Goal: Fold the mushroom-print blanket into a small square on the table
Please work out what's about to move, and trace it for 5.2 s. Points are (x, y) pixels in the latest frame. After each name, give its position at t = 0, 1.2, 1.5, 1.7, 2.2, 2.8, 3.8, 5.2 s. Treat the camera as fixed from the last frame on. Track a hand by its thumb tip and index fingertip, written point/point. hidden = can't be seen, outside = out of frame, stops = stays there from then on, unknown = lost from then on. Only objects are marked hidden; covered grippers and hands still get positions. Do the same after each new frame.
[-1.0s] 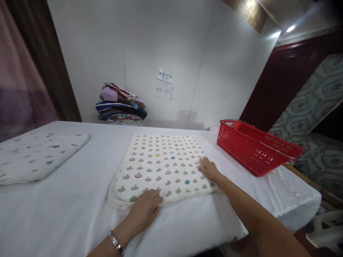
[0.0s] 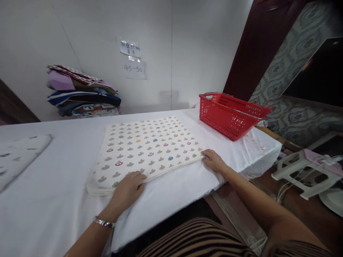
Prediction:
left hand: (141, 183)/(146, 180) (145, 182)/(151, 177) (160, 177)/(163, 174) (171, 173)/(171, 172) (180, 165)/(179, 167) stops
right hand: (205, 160)/(200, 154) (207, 158)/(205, 156) (206, 159)/(202, 157) (206, 161)/(201, 158) (204, 158)/(200, 158) (205, 159)/(201, 159) stops

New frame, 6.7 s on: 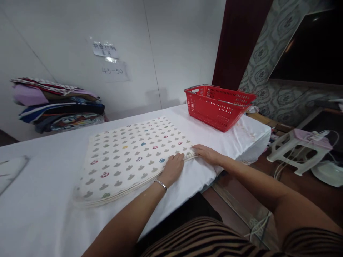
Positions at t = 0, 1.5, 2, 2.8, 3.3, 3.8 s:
cream mushroom-print blanket: (134, 152) (135, 152) (135, 151) (142, 151) stops
left hand: (181, 163)/(182, 164) (184, 162)/(186, 161) (184, 162)/(186, 162) (186, 165)/(187, 163) (153, 183)/(156, 178) (128, 197)/(131, 195)
right hand: (198, 155)/(195, 157) (198, 155)/(196, 157) (199, 156)/(193, 155) (194, 163)/(188, 162) (199, 161)/(190, 161) (197, 161)/(189, 161)

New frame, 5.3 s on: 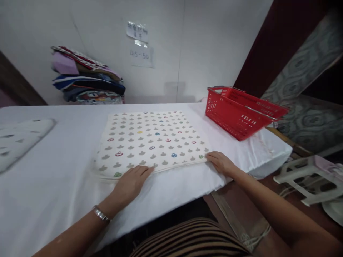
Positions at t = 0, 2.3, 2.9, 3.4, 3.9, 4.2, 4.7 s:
cream mushroom-print blanket: (151, 137) (154, 141) stops
left hand: (143, 176)/(154, 169) (93, 191)/(106, 185) (93, 192)/(103, 184) (92, 191)/(99, 181) (81, 198)/(86, 188) (88, 192)/(92, 193) (92, 191)/(98, 191)
right hand: (211, 161)/(205, 158) (196, 166)/(188, 161) (198, 163)/(192, 161) (180, 167)/(172, 165) (146, 179)/(138, 180) (123, 188)/(121, 188) (109, 188)/(113, 190)

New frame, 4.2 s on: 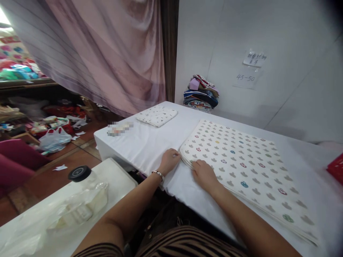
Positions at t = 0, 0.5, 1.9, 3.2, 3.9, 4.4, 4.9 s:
cream mushroom-print blanket: (232, 156) (232, 154) (226, 151) (228, 151) (225, 149) (228, 149) (229, 151)
left hand: (180, 156)/(180, 158) (180, 157)/(182, 159) (185, 147)/(184, 148) (188, 137)/(188, 139) (188, 137)/(189, 136) (190, 136)/(191, 136) (193, 132)/(193, 133)
right hand: (195, 169)/(193, 168) (189, 162)/(189, 165) (192, 145)/(191, 147) (190, 142)/(191, 141) (189, 141)/(189, 140) (209, 135)/(209, 132) (214, 139)/(216, 137)

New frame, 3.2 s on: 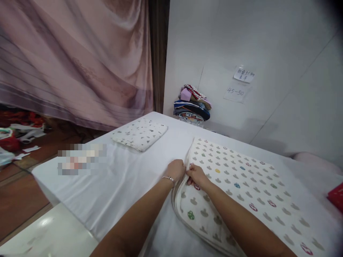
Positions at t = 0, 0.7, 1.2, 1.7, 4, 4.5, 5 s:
cream mushroom-print blanket: (236, 189) (233, 187) (235, 184) (234, 183) (227, 183) (227, 182) (229, 179)
left hand: (183, 166)/(183, 168) (183, 164)/(184, 162) (186, 163)/(186, 163) (189, 156)/(189, 157) (192, 136)/(190, 138) (193, 138)/(191, 136) (187, 148)/(187, 147)
right hand: (186, 173)/(187, 172) (185, 173)/(186, 172) (209, 162)/(208, 157) (214, 165)/(215, 160) (265, 164)/(268, 164) (261, 161)/(262, 159) (208, 168)/(203, 163)

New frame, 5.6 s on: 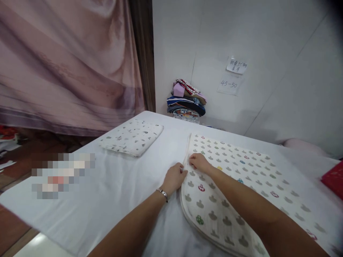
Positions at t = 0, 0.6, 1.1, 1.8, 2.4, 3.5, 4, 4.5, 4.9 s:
left hand: (186, 171)/(184, 169) (187, 170)/(185, 173) (186, 172)/(185, 174) (185, 172)/(183, 171) (185, 172)/(184, 172) (183, 169)/(184, 172) (185, 167)/(186, 173) (184, 167)/(184, 172) (184, 164)/(184, 170)

